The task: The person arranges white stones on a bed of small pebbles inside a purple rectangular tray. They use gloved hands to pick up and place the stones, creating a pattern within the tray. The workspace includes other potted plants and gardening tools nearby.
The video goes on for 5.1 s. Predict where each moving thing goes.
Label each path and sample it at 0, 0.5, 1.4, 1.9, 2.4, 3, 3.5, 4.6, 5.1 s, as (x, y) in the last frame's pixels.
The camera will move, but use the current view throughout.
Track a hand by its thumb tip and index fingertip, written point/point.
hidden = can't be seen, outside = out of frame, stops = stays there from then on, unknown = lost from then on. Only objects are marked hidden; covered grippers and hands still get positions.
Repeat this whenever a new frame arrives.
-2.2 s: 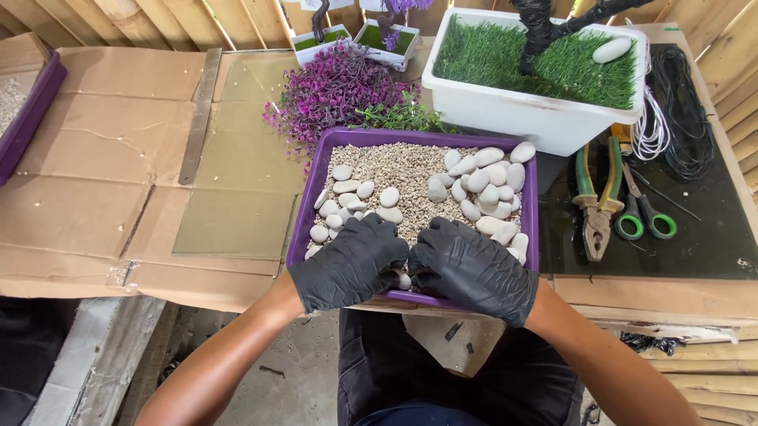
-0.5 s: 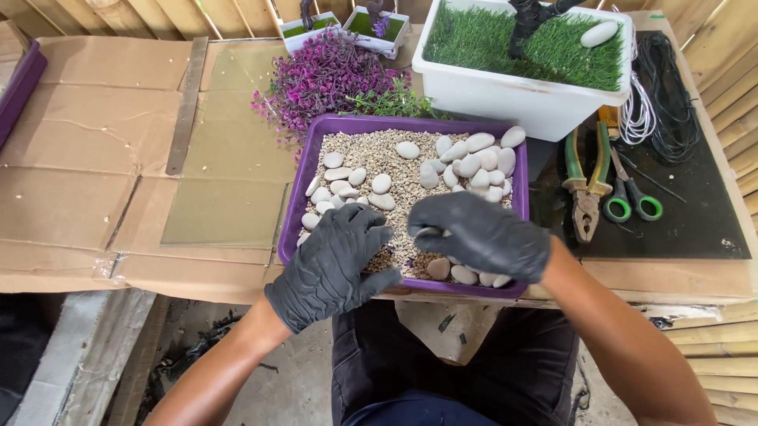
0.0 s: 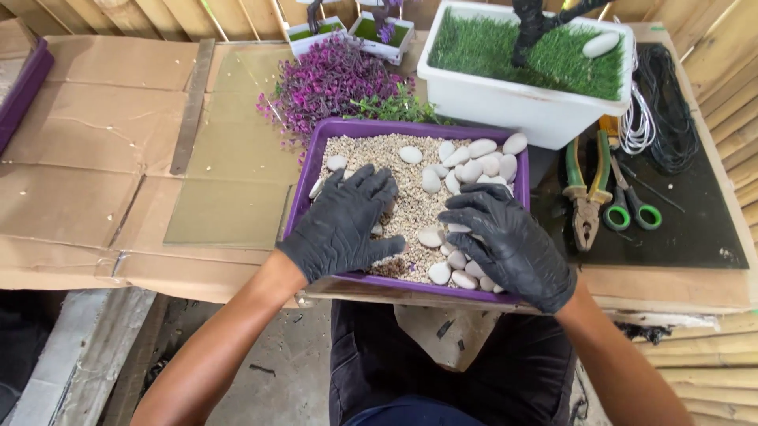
flat white stone: (431, 237) (431, 237) (431, 237) (447, 239) (460, 241) (388, 218) hidden hidden hidden
left hand: (406, 252)/(397, 190) (378, 209)/(375, 198) (447, 292)/(413, 261) (452, 254)/(458, 240) (458, 257)/(457, 238) (460, 254)/(464, 236) (403, 208)/(398, 209) (452, 257)/(450, 262) (420, 256)/(418, 230)
right hand: (449, 239)/(440, 217) (455, 230)/(449, 212) (511, 228)/(510, 209) (515, 260)/(511, 231) (493, 253)/(480, 241) (483, 259)/(498, 250) (451, 239)/(451, 222) (526, 265)/(515, 255) (478, 271)/(496, 265)

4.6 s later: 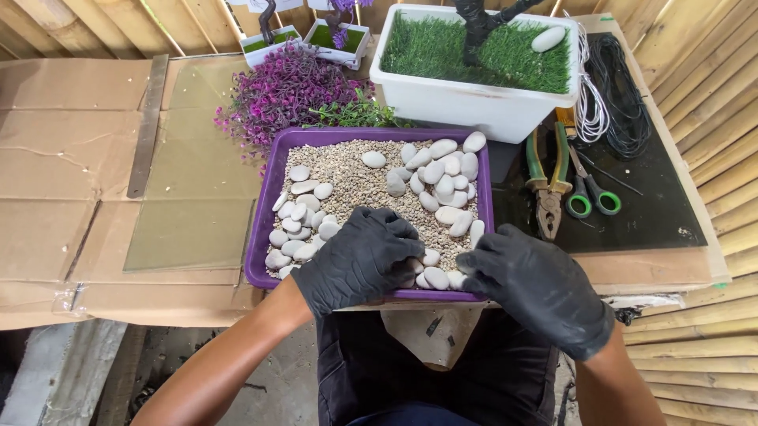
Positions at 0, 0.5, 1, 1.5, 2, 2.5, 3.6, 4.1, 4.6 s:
long white stone: (450, 215) (450, 215) (450, 215) (450, 215) (450, 215) hidden (424, 222) (400, 170) (405, 178)
left hand: (420, 261)/(418, 266) (391, 262)/(387, 236) (433, 273)/(428, 245) (419, 276)/(411, 255) (375, 259)/(366, 248) (357, 260)/(361, 242) (404, 263)/(403, 243) (394, 232)/(387, 220) (387, 196)/(375, 189)
right hand: (493, 263)/(482, 254) (448, 273)/(466, 265) (459, 275)/(470, 257) (446, 280)/(464, 263) (434, 245)/(437, 245) (428, 254)/(429, 242) (425, 220)/(420, 203) (399, 169)/(400, 155) (399, 170)/(394, 139)

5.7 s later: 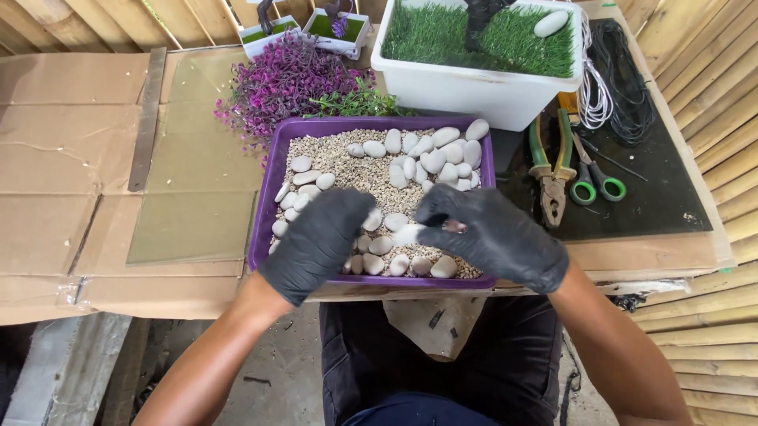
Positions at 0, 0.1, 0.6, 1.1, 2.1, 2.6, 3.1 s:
long white stone: (409, 234) (366, 240) (366, 240) (366, 240) hidden hidden hidden
rounded white stone: (444, 267) (444, 267) (439, 254) (405, 261) hidden hidden hidden
left hand: (378, 243)/(373, 213) (352, 218)/(355, 193) (332, 227)/(338, 206) (355, 188)/(355, 169) (359, 258)/(368, 242) (343, 252)/(341, 223) (373, 232)/(363, 232)
right hand: (419, 235)/(420, 216) (405, 240)/(402, 216) (437, 256)/(434, 250) (408, 259)/(413, 261) (424, 205)/(409, 182) (402, 237)/(393, 223) (426, 219)/(417, 204)

